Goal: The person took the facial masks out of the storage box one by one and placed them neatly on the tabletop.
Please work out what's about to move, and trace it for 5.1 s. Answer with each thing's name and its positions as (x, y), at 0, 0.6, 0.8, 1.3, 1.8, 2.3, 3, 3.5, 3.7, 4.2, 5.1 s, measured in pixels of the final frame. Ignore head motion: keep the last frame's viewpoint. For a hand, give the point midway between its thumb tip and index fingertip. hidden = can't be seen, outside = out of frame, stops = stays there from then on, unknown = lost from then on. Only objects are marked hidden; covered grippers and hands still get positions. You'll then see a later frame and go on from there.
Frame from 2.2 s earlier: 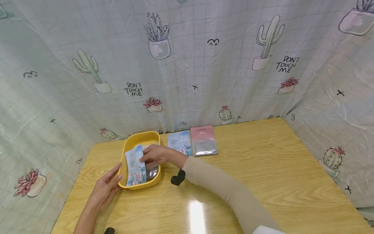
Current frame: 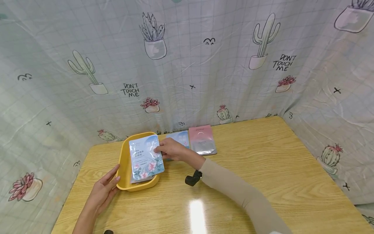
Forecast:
blue floral facial mask packet: (147, 157) (163, 152) (170, 149) (185, 143) (198, 138) (212, 136) (226, 134) stops
right hand: (155, 152) (169, 148) (174, 145) (188, 137) (203, 134) (217, 132) (230, 129) (233, 133) (233, 134) (234, 135) (236, 132)

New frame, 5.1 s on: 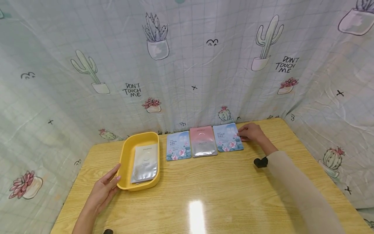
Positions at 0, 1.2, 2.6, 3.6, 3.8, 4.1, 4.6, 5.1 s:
cream and silver facial mask packet: (145, 163) (145, 163) (144, 164) (139, 165) (139, 164) (138, 164) (137, 162) (138, 159)
right hand: (237, 133) (160, 135) (141, 148) (141, 149) (140, 151) (139, 156) (137, 153) (139, 150)

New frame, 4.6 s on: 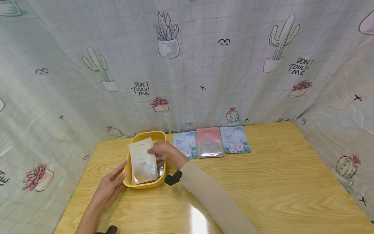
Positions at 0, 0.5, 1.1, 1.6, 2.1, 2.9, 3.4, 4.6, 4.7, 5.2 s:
cream and silver facial mask packet: (144, 161) (145, 158) (148, 154) (167, 151) (190, 159) (184, 177) (181, 178) stops
right hand: (143, 151) (146, 149) (152, 144) (172, 142) (194, 150) (188, 168) (192, 170) (196, 156) (191, 154) (158, 148)

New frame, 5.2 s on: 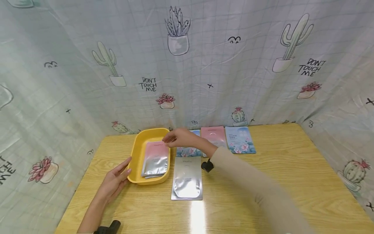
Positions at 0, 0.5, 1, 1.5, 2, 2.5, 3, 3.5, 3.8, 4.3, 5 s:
pink and silver facial mask packet: (156, 159) (156, 159) (154, 160) (150, 161) (146, 159) (146, 159) (145, 157) (152, 146) (159, 140) (169, 138) (187, 138)
right hand: (163, 145) (150, 144) (151, 146) (144, 145) (142, 148) (147, 153) (147, 153) (158, 144) (166, 138) (175, 135) (191, 133)

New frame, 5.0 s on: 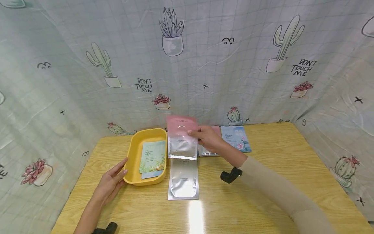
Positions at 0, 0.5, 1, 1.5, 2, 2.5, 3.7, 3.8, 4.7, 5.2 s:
pink and silver facial mask packet: (182, 138) (195, 138) (211, 142) (222, 149) (219, 169) (219, 176) (216, 174) (216, 173) (211, 168) (211, 168)
right hand: (186, 133) (200, 135) (212, 140) (223, 146) (220, 165) (223, 171) (225, 171) (225, 170) (217, 148) (174, 141)

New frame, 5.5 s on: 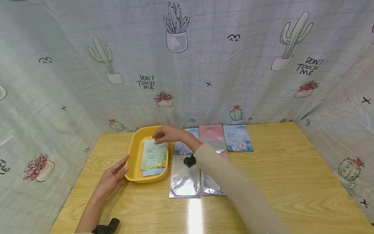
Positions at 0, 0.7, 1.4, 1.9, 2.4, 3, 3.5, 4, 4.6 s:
green floral facial mask packet: (154, 155) (154, 155) (153, 160) (152, 162) (148, 158) (144, 161) (144, 161) (143, 161) (148, 152)
right hand: (153, 141) (149, 139) (149, 145) (149, 149) (140, 144) (146, 151) (146, 155) (143, 157) (157, 146)

